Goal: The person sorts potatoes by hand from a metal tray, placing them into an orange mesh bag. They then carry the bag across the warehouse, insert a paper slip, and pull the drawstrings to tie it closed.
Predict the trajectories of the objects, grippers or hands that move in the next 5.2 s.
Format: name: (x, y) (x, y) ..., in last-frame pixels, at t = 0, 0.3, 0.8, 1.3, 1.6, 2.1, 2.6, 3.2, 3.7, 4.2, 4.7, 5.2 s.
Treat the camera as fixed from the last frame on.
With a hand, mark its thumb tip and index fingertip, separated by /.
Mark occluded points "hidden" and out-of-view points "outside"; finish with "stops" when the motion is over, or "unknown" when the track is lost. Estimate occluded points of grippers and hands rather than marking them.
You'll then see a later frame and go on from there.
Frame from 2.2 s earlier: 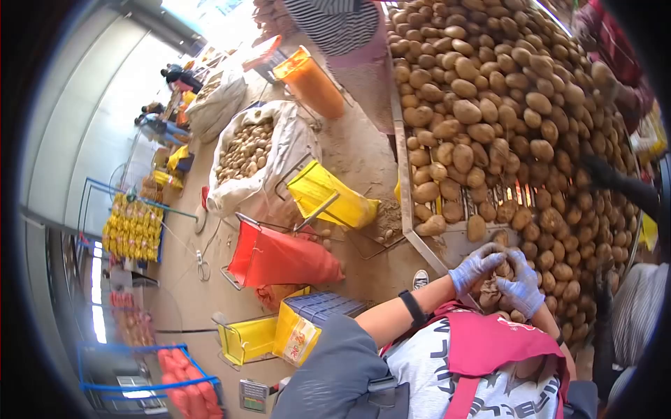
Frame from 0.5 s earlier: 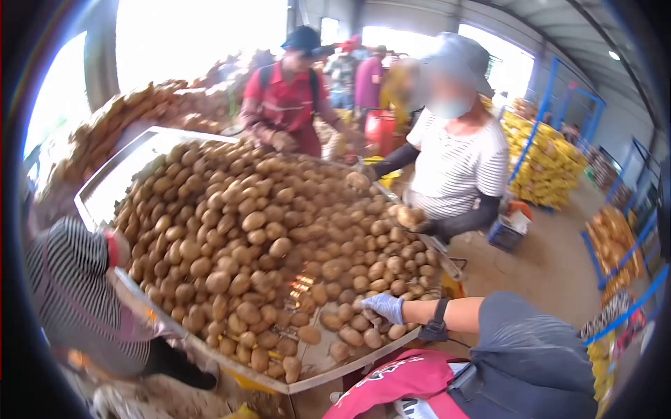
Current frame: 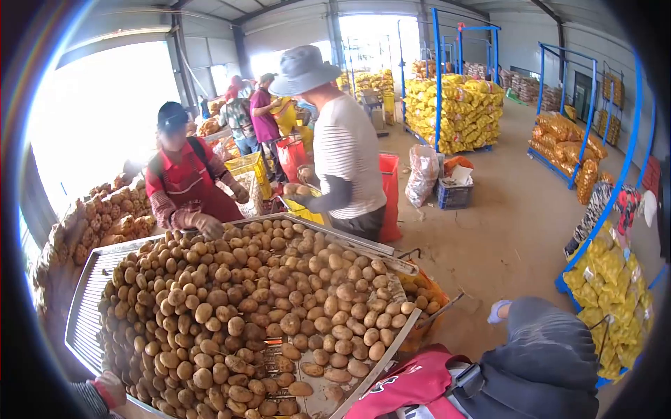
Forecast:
large round potato: hidden hidden hidden hidden (300, 343) (297, 351) (322, 375) outside hidden hidden hidden hidden
brown potato: hidden hidden hidden hidden hidden (284, 325) (307, 355) (308, 378) hidden hidden hidden hidden
round tan potato: hidden hidden hidden hidden hidden hidden hidden hidden (233, 335) (256, 361) (286, 412) hidden
oval tan potato: hidden hidden hidden hidden hidden hidden hidden (231, 328) (231, 328) (235, 335) (266, 406) hidden

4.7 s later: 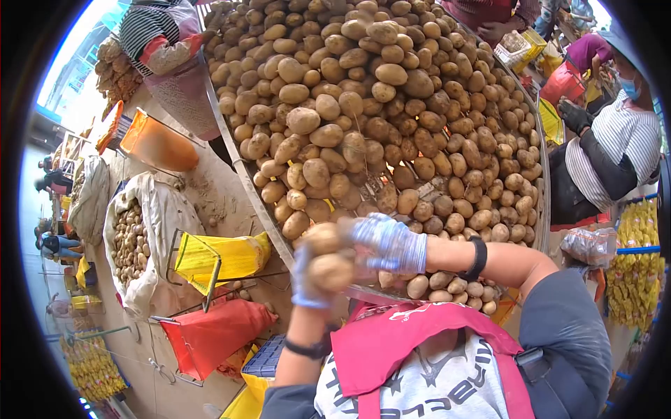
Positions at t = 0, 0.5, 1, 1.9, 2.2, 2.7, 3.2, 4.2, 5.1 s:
large tan potato: hidden (332, 145) (267, 130) (249, 236) (191, 258) hidden hidden hidden hidden
large tan potato: (303, 120) (303, 120) (354, 114) (277, 221) (216, 246) hidden hidden hidden hidden
oblong pale potato: hidden hidden hidden hidden hidden (310, 204) (308, 215) (303, 241) (183, 286)
long pale potato: hidden hidden hidden hidden hidden hidden (423, 91) (317, 187) (182, 265)
oval tan potato: hidden hidden hidden hidden hidden (333, 184) (337, 179) (280, 197) (172, 274)
tan potato: hidden hidden hidden hidden hidden hidden hidden (379, 91) (181, 274)
left hand: (293, 239)/(320, 230) (215, 202)/(208, 196) (255, 126)/(272, 120) (221, 244)/(253, 208) (174, 265)/(189, 249) (294, 178)/(305, 174) (346, 191)/(332, 164) (268, 201)/(310, 176) (163, 289)/(181, 282)
right hand: (359, 248)/(349, 227) (334, 147)/(339, 124) (361, 108)/(348, 104) (380, 98)/(381, 79) (406, 88)/(407, 82) (328, 146)/(326, 124) (415, 67)/(407, 76) (382, 93)/(382, 84) (175, 257)/(186, 256)

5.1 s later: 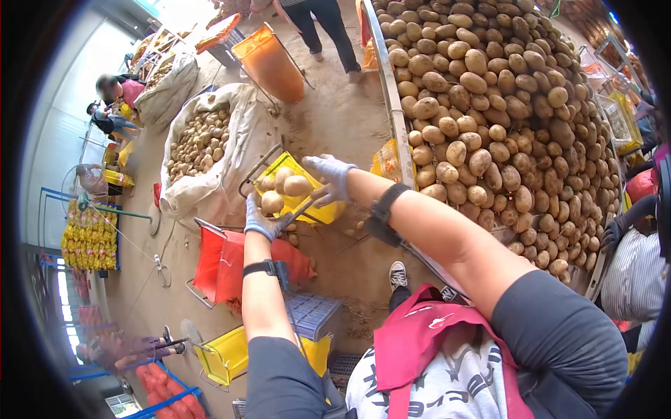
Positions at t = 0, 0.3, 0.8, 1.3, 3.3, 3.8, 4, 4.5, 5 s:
big round potato: hidden hidden hidden (549, 138) (531, 283) (531, 294) (535, 264) (540, 289) (512, 304)
large mottled potato: hidden hidden hidden (587, 185) (571, 250) (571, 255) (569, 250) (578, 263) (539, 276)
left hand: (248, 194)/(269, 196) (288, 218)/(296, 212) (534, 128)/(527, 109) (549, 135)/(547, 123) (537, 253)/(549, 251) (545, 244)/(557, 255) (533, 226)/(550, 236) (557, 255)/(556, 262) (531, 249)/(532, 266)
right hand: (307, 165)/(311, 171) (467, 187)/(471, 168) (558, 138)/(573, 125) (595, 187)/(578, 174) (587, 237)/(581, 232) (590, 231)/(581, 232) (582, 228)/(577, 229) (590, 237)/(586, 229) (531, 289)/(542, 259)

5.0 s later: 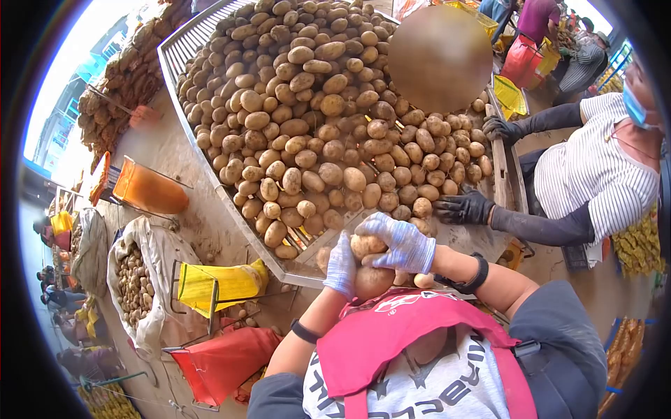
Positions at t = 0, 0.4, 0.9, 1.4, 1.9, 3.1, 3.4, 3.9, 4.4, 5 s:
big round potato: (372, 281) (367, 295) (260, 323) hidden hidden hidden hidden hidden hidden hidden
large mottled potato: (368, 245) (399, 224) (245, 298) hidden hidden hidden hidden hidden hidden hidden
oblong tan potato: hidden hidden hidden hidden hidden (386, 186) (390, 196) (352, 182) (340, 203) (197, 280)
oblong tan potato: hidden hidden hidden hidden hidden hidden hidden (365, 213) (362, 239) hidden
left hand: (346, 227)/(375, 234) (353, 253)/(392, 258) (237, 301)/(258, 294) (220, 259)/(223, 251) (346, 235)/(345, 225) (368, 172)/(388, 182) (399, 209)/(383, 183) (333, 185)/(357, 183) (325, 207)/(342, 195) (179, 282)/(186, 278)
right hand: (367, 261)/(360, 229) (403, 209)/(400, 208) (344, 238)/(336, 242) (380, 273)/(371, 250) (370, 216)/(366, 196) (395, 201)/(380, 168) (388, 171)/(381, 163) (380, 221)/(384, 232) (381, 229)/(372, 217) (381, 270)/(375, 257)

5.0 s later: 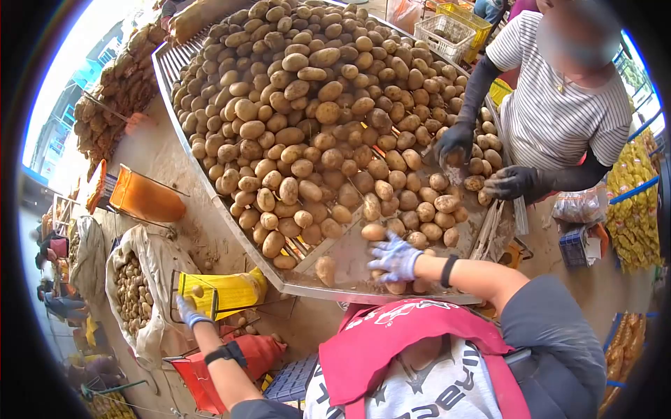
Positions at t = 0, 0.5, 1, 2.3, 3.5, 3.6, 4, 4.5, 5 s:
round brown potato: hidden hidden (324, 197) (321, 292) hidden hidden hidden hidden hidden
small tan potato: hidden hidden (383, 168) (319, 262) hidden hidden hidden hidden hidden
oblong mottled potato: hidden hidden hidden hidden (417, 212) (417, 212) (374, 277) (358, 278) (346, 302)
round pale potato: hidden hidden hidden hidden hidden hidden (405, 248) (353, 249) (341, 273)
oval pale potato: hidden hidden hidden hidden hidden hidden (459, 260) (442, 263) (366, 266)
left hand: (178, 294)/(185, 289) (313, 169)/(297, 154) (312, 187)/(324, 185) (298, 263)/(324, 241) (408, 256)/(405, 229) (404, 252)/(402, 228) (362, 248)/(378, 255) (341, 246)/(361, 244) (323, 276)/(349, 259)
right hand: (381, 278)/(374, 265) (325, 146)/(321, 138) (370, 174)/(371, 170) (348, 270)/(343, 267) (424, 217)/(430, 198) (443, 231)/(447, 214) (398, 258)/(402, 236) (446, 268)/(444, 250) (434, 251)/(439, 229)

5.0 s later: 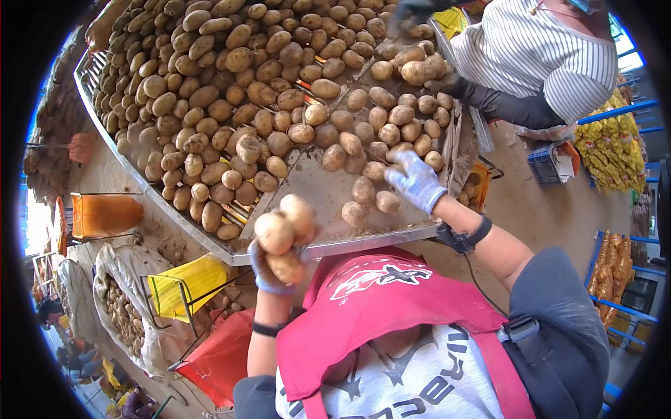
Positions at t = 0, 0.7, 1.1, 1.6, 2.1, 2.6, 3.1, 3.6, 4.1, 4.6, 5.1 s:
oblong mottled potato: (285, 266) (224, 341) (160, 315) hidden hidden hidden hidden hidden hidden hidden hidden
round pale potato: (274, 233) (211, 315) (152, 305) hidden hidden hidden hidden hidden hidden hidden hidden
oval pale potato: (298, 218) (216, 306) (159, 298) hidden hidden hidden hidden hidden hidden hidden hidden
small pale potato: (399, 156) (301, 238) hidden hidden hidden hidden hidden hidden hidden hidden hidden
round pale potato: hidden hidden hidden (318, 116) (318, 116) (325, 127) (280, 195) (279, 211) hidden hidden hidden
oval yellowish potato: hidden hidden hidden (326, 88) (326, 88) (326, 88) (317, 91) (295, 153) (240, 230) (157, 311) hidden
left hand: (252, 241)/(280, 213) (202, 327)/(214, 317) (151, 329)/(158, 321) (298, 232)/(281, 210) (331, 204)/(323, 190) (334, 185)/(326, 165) (241, 181)/(270, 167) (220, 199)/(257, 166) (234, 231)/(229, 224) (147, 307)/(153, 300) (219, 184)/(215, 167)
right hand: (382, 183)/(385, 156) (281, 215)/(283, 236) (195, 309)/(177, 286) (401, 214)/(388, 201) (378, 174)/(367, 158) (322, 137)/(317, 116) (315, 97)/(311, 85) (295, 140)/(283, 146) (242, 235)/(236, 224) (228, 173)/(223, 161) (277, 153)/(268, 137)

